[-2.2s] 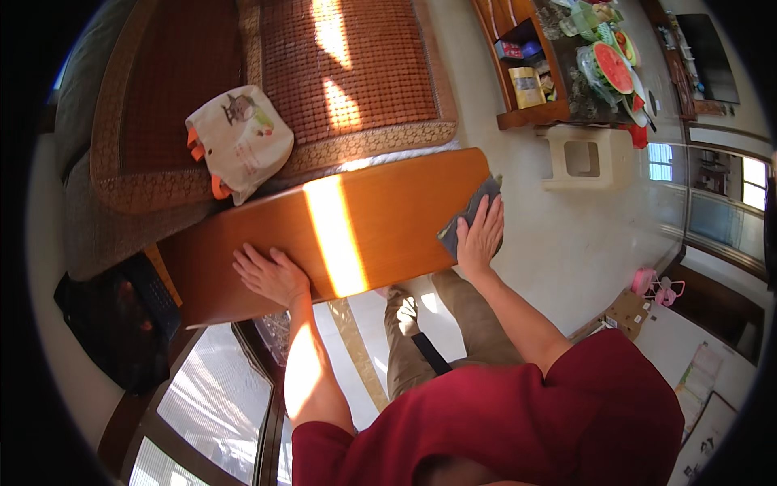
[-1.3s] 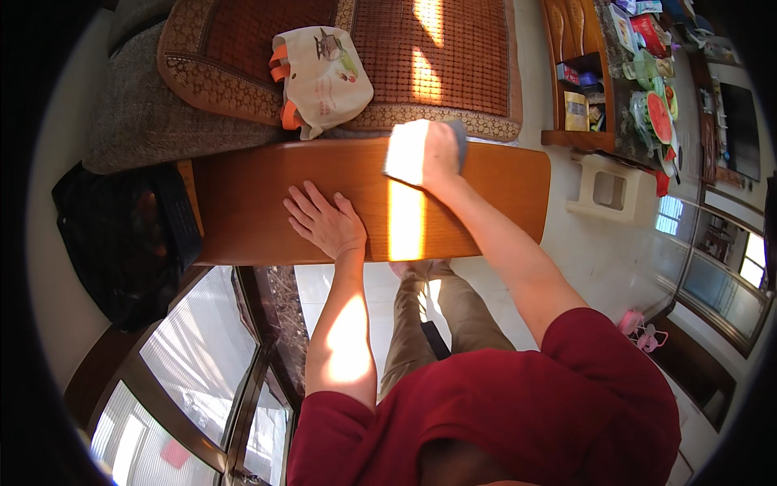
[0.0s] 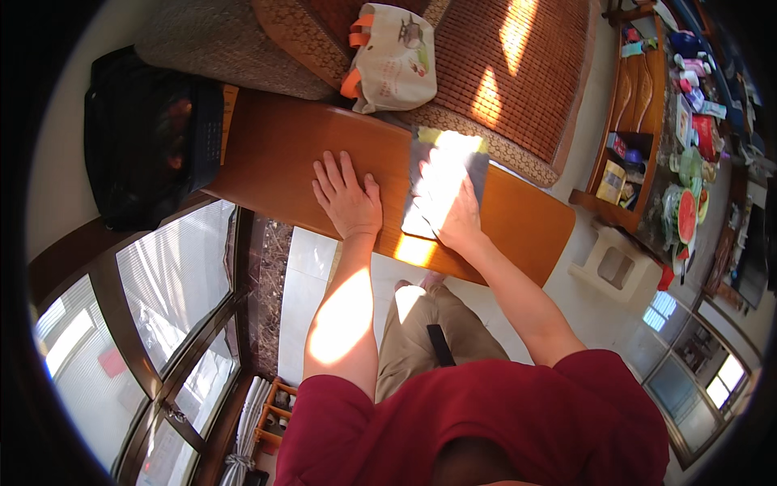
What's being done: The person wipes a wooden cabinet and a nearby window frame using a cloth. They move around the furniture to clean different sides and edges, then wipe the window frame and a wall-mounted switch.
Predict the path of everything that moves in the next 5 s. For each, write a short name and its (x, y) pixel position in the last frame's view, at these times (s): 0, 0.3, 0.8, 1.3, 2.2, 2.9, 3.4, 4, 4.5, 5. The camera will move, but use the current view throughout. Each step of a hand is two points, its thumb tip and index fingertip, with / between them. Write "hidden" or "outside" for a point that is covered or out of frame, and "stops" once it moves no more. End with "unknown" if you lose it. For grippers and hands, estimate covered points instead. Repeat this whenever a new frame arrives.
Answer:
gray and yellow-green cleaning cloth: (447, 177) (447, 179) (414, 155) (307, 149) (265, 181) (339, 212) (274, 186) (335, 212) (453, 259) (414, 229)
left hand: (368, 176)/(344, 153) (377, 175)/(352, 151) (376, 174)/(355, 150) (330, 194)/(308, 171) (236, 174)/(218, 180) (340, 208)/(312, 221) (266, 181)/(247, 198) (328, 207)/(304, 219) (453, 249)/(422, 262) (425, 226)/(397, 226)
right hand: (421, 199)/(420, 172) (425, 209)/(421, 180) (400, 178)/(388, 143) (309, 187)/(290, 160) unknown

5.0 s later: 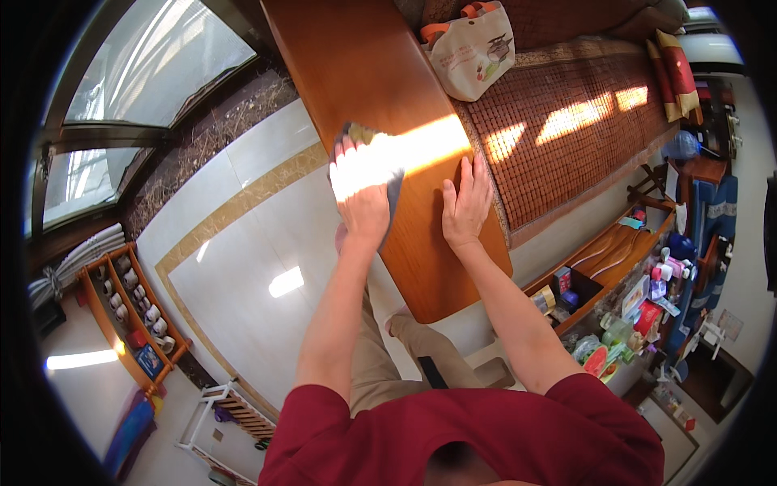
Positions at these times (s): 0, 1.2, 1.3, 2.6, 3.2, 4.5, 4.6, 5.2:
gray and yellow-green cleaning cloth: (369, 170) (447, 185) (459, 200) (416, 194) (388, 90) (421, 282) (425, 282) (484, 263)
left hand: (380, 177)/(359, 154) (482, 191)/(481, 170) (491, 202)/(497, 184) (421, 209)/(432, 176) (414, 102)/(404, 69) (409, 319)/(413, 314) (409, 317)/(413, 312) (466, 286)/(491, 277)
right hand: (446, 182)/(466, 158) (500, 229)/(520, 212) (507, 246)/(526, 228) (443, 309)/(447, 306) (440, 295)/(451, 289) (415, 378)/(418, 379) (409, 379)/(413, 379) (401, 383)/(403, 383)

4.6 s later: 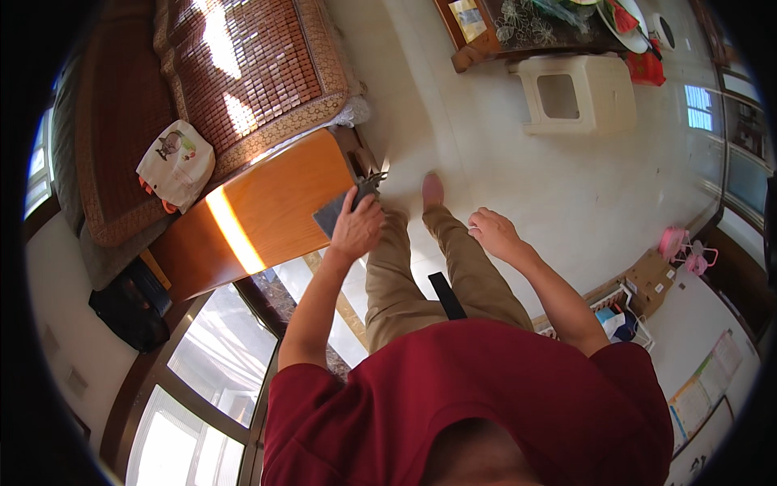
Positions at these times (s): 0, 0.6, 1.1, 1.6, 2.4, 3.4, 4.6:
gray and yellow-green cleaning cloth: (346, 207) (325, 151) (261, 212) (291, 199) (272, 206) (490, 247) (322, 138)
left hand: (381, 225)/(378, 219) (354, 165)/(346, 137) (281, 208)/(254, 199) (316, 212)/(297, 189) (270, 206)/(256, 208) (475, 265)/(471, 236) (289, 175)/(265, 160)
right hand: (472, 231)/(475, 226) (479, 237)/(482, 234) (467, 251)/(470, 249) (427, 274)/(430, 270) (470, 282)/(472, 280) (504, 234)/(485, 231) (309, 153)/(306, 135)

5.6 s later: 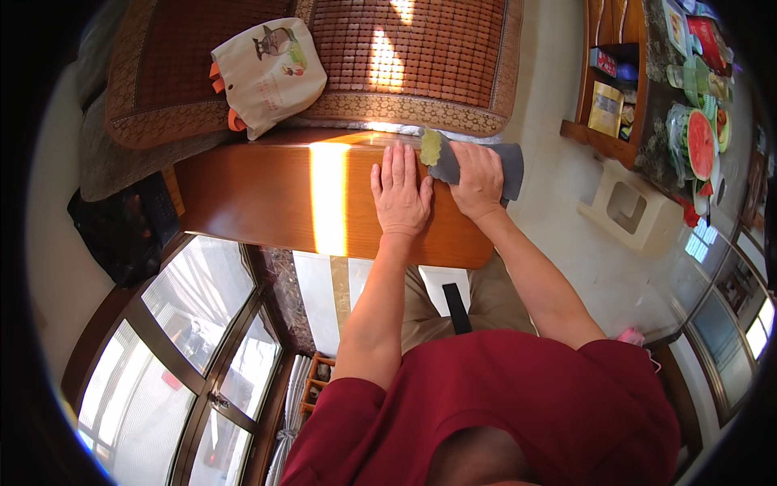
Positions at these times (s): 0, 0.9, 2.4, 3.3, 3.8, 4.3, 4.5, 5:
gray and yellow-green cleaning cloth: (474, 165) (323, 119) (340, 122) (305, 128) (393, 130) (376, 178) (321, 160) (235, 185)
left hand: (428, 177)/(408, 147) (263, 161)/(237, 162) (255, 161)/(229, 162) (256, 164)/(230, 165) (257, 161)/(231, 162) (264, 158)/(236, 158) (267, 155)/(239, 154) (257, 253)/(245, 240)
right hand: (452, 170)/(453, 144) (316, 134)/(331, 133) (309, 136)/(327, 129) (305, 146)/(322, 134) (367, 136)/(381, 142) (380, 203)/(358, 180) (313, 174)/(302, 156) (241, 211)/(222, 198)

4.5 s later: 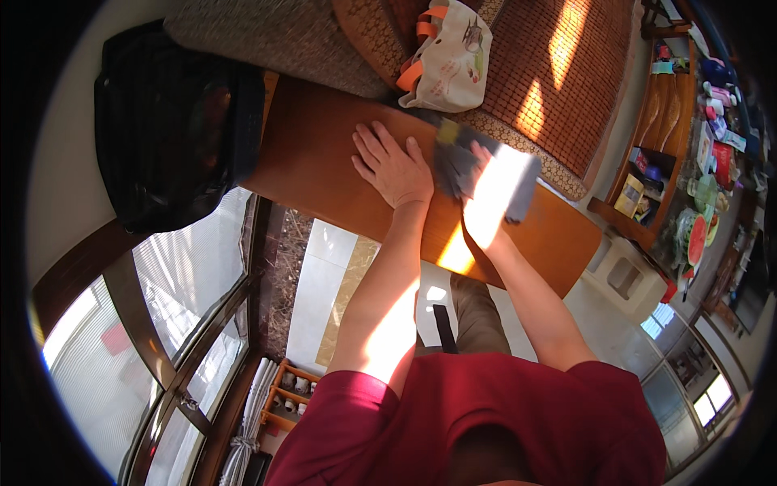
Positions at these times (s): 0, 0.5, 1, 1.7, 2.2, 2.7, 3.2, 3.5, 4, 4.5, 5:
gray and yellow-green cleaning cloth: (486, 173) (356, 154) (518, 258) (460, 248) (336, 214) (361, 337) (436, 333) (454, 295) (475, 247) (498, 245) (630, 100)
left hand: (410, 139)/(375, 122) (335, 244)/(326, 224) (380, 342)/(377, 336) (385, 337)/(378, 329) (350, 344)/(349, 337) (346, 343)/(346, 320) (431, 331)/(428, 307) (462, 289)/(458, 268) (481, 236)/(475, 219) (493, 224)/(487, 213) (633, 91)/(620, 89)
right hand: (464, 181)/(469, 159) (341, 188)/(327, 162) (512, 274)/(501, 255) (474, 258)/(467, 247) (344, 218)/(329, 200) (362, 327)/(355, 298) (557, 327)/(554, 320) (550, 358)/(546, 353) (590, 343)/(588, 340) (642, 284)/(640, 277) (686, 196)/(681, 189)

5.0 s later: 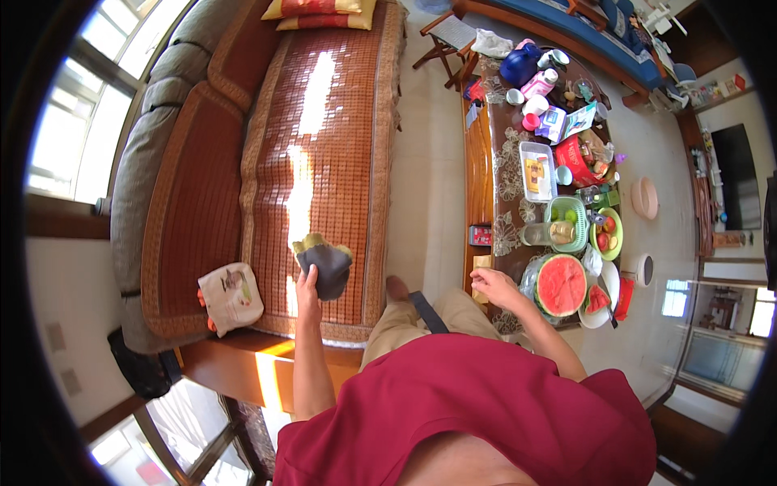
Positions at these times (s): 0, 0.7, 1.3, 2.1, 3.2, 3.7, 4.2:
gray and yellow-green cleaning cloth: (324, 265) (363, 116) (354, 114) (350, 121) (355, 124) (342, 264) (326, 325)
wooden folding stool with woven seat: (450, 36) (450, 36) (450, 36) (454, 45) (434, 105) (434, 142) (436, 189)
left hand: (313, 263)/(317, 258) (346, 93)/(357, 104) (345, 103)/(341, 111) (341, 108)/(336, 117) (345, 113)/(345, 120) (326, 253)/(331, 257) (319, 329)/(319, 334)
right hand: (473, 284)/(473, 275) (450, 117)/(446, 120) (452, 50)/(450, 56) (456, 50)/(456, 52) (443, 137)/(442, 140) (447, 177)/(446, 179) (450, 222)/(448, 223)

